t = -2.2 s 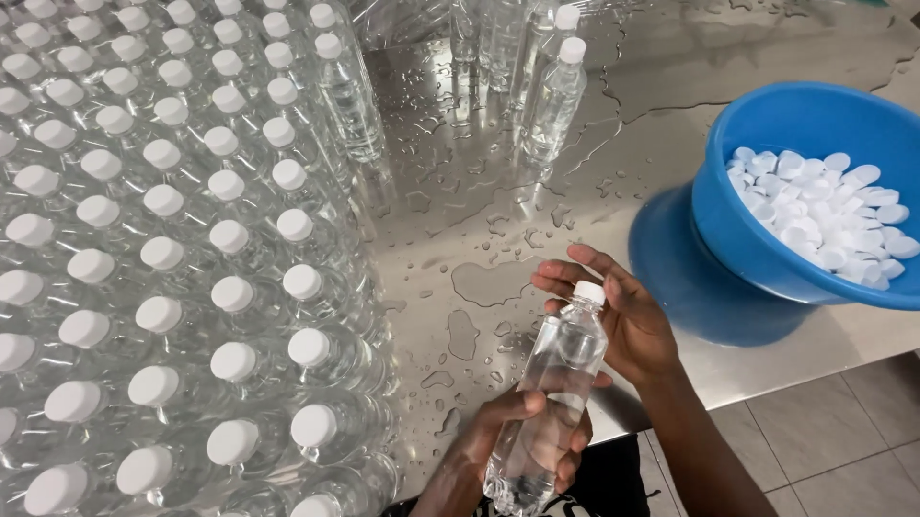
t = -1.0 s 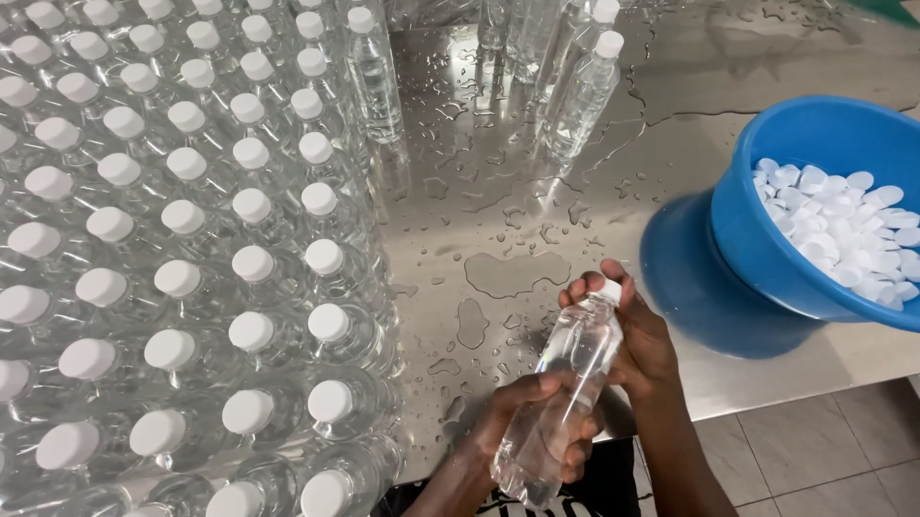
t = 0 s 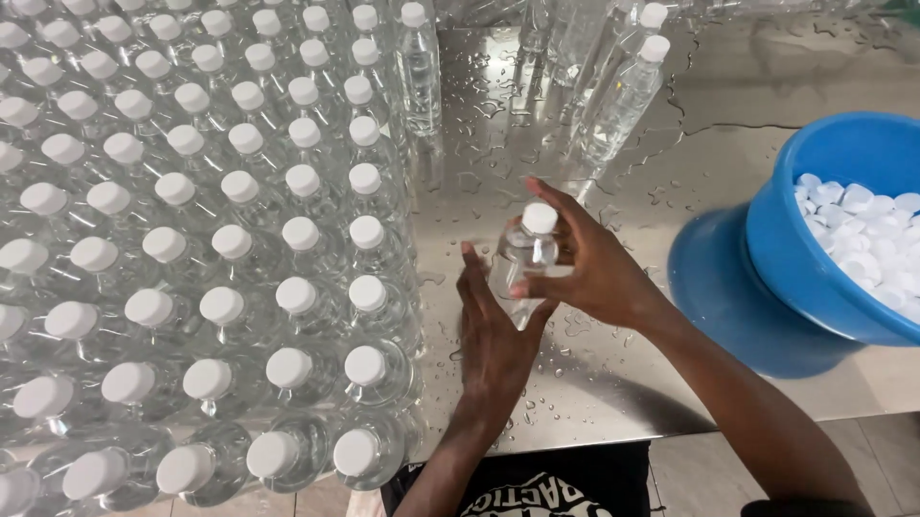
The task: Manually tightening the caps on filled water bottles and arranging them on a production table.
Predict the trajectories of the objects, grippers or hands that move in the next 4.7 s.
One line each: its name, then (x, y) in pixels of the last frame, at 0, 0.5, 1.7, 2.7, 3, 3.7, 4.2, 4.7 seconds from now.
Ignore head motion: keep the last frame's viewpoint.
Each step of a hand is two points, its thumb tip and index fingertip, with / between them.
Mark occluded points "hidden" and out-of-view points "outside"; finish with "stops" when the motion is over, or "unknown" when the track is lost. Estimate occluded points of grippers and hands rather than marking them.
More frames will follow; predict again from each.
clear water bottle with white cap: (523, 270) (421, 100) (435, 95) stops
clear water bottle with white cap: (625, 101) (625, 101) (622, 133) (544, 329) (560, 339) (586, 357) (591, 360) (599, 383)
left hand: (554, 302)/(464, 248) (560, 363)/(481, 297) (576, 362)/(528, 288) (556, 329)/(557, 307) (579, 350)/(575, 318) (613, 391)/(595, 339) (622, 400)/(590, 350) (568, 398)/(644, 401)
right hand: (505, 297)/(529, 180) (401, 115)/(434, 47) (592, 136)/(694, 44) (602, 264)/(606, 211) (600, 238)/(572, 221) (620, 263)/(591, 241) (621, 271)/(620, 269) (664, 295)/(629, 262)

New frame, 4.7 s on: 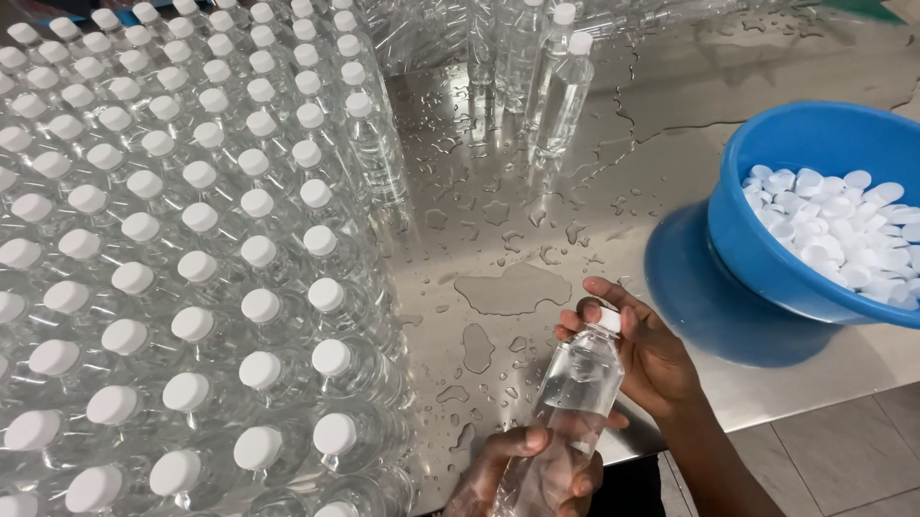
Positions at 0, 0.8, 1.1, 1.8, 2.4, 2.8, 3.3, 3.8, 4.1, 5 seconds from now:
clear water bottle with white cap: (568, 416) (574, 424) (562, 418) (490, 308) (403, 215) (380, 191) stops
clear water bottle with white cap: (563, 98) (563, 98) (563, 98) (563, 98) (563, 98) (563, 98) (564, 100) (542, 305) (526, 378) (541, 404)
left hand: (545, 433)/(623, 425) (544, 439)/(619, 427) (571, 435)/(593, 413) (540, 355)/(440, 307) (525, 390)/(447, 336) (537, 398)/(466, 339) (546, 400)/(478, 338) (565, 396)/(479, 309) (536, 372)/(548, 345) (535, 403)/(570, 383)
right hand: (626, 315)/(590, 285) (634, 322)/(611, 300) (612, 313)/(587, 303) (471, 311)/(479, 220) (396, 247)/(408, 160) (393, 235)/(406, 167) (538, 94)/(622, 23) (542, 305)/(540, 186) (530, 325)/(539, 239) (564, 286)/(519, 274)

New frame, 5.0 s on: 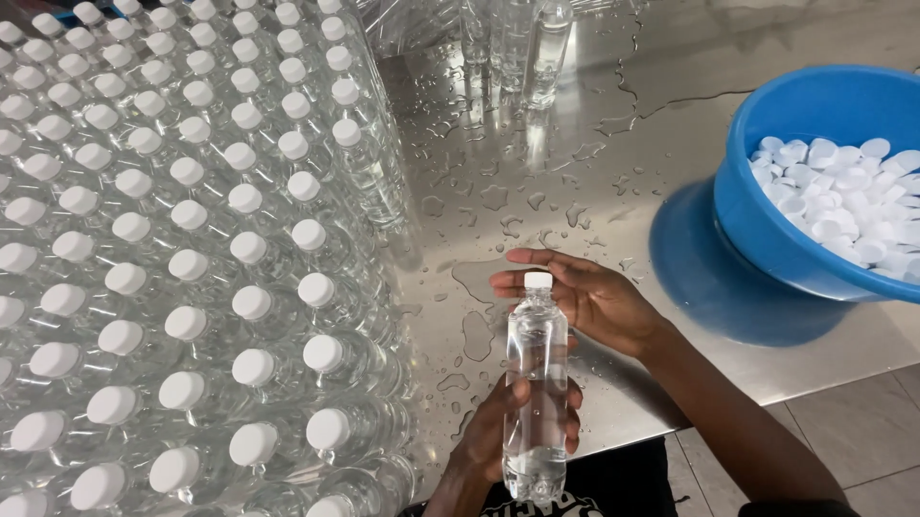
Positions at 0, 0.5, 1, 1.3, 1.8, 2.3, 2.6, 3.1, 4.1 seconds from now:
clear water bottle with white cap: (536, 388) (553, 389) (547, 400) (557, 387) (561, 399) (558, 412) (574, 426) (547, 353) (370, 233)
left hand: (529, 387)/(566, 366) (587, 402)/(570, 370) (562, 403)/(580, 380) (595, 408)/(576, 369) (532, 412)/(585, 405) (539, 420)/(613, 403) (539, 429)/(638, 420) (562, 387)/(526, 338) (515, 369)/(421, 327)
right hand: (556, 268)/(511, 257) (565, 292)/(567, 278) (590, 294)/(562, 276) (596, 298)/(574, 277) (613, 304)/(561, 263) (633, 312)/(597, 301) (631, 341)/(623, 317) (574, 292)/(562, 281) (363, 258)/(373, 155)

